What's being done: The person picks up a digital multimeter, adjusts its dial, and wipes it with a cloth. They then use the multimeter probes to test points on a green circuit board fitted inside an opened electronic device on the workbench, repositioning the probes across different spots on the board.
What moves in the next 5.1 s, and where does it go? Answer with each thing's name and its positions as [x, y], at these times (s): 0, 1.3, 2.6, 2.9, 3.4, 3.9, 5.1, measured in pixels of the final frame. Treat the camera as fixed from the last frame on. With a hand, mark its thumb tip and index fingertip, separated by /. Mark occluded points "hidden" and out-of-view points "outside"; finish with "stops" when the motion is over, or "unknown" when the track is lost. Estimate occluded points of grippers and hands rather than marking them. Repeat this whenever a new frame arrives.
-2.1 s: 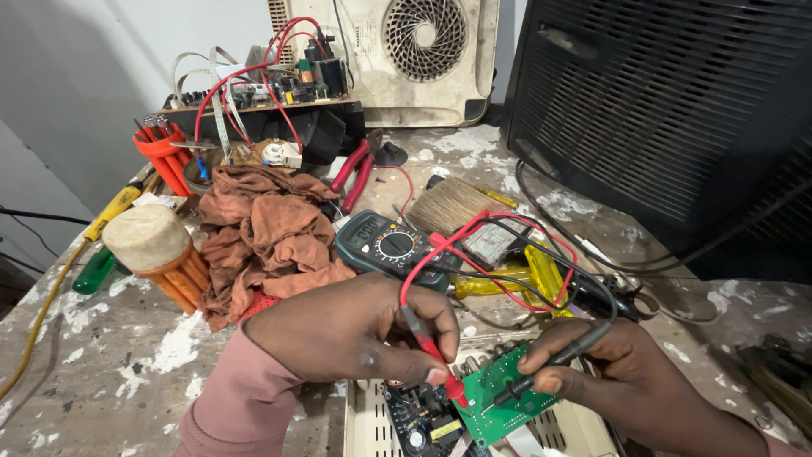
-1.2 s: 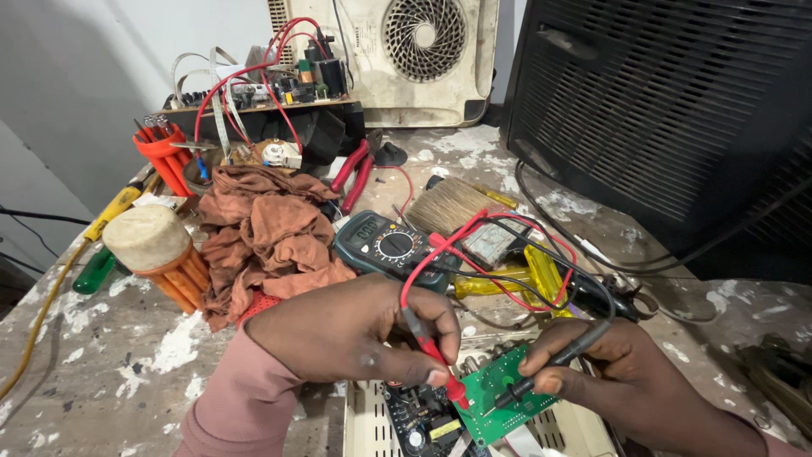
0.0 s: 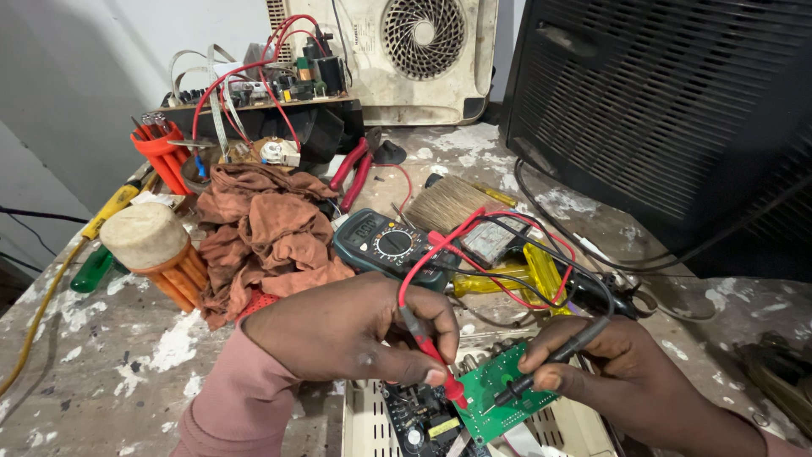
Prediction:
right hand: [545, 378]/[535, 366] [543, 377]/[535, 366] [547, 377]/[540, 366] [548, 377]/[541, 367] [546, 391]/[535, 379] stops

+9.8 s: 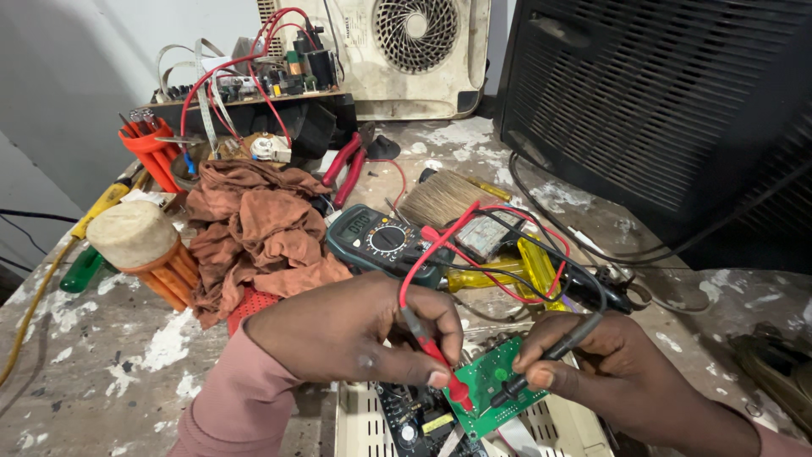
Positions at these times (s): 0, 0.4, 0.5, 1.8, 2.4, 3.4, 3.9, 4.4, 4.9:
red multimeter probe: [436, 359] [436, 356] [437, 355] [440, 353] [443, 354] [461, 347] stops
black multimeter probe: [547, 358] [548, 356] [551, 355] [566, 336] [566, 336] [565, 332] [563, 331] [565, 331] [571, 336]
left hand: [442, 388]/[447, 368] [441, 386]/[447, 366] [441, 386]/[448, 365] [443, 379]/[451, 363] [446, 378]/[455, 361] [464, 371]/[472, 352] stops

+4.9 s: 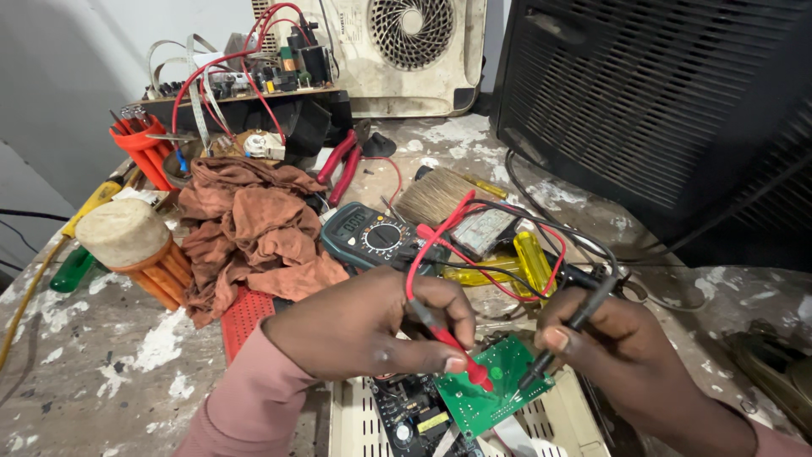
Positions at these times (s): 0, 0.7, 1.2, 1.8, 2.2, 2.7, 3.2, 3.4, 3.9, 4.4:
black multimeter probe: [567, 334] [552, 351] stops
left hand: [459, 371]/[467, 352] [449, 382]/[459, 364] stops
right hand: [551, 339]/[544, 347] [539, 363]/[534, 356] stops

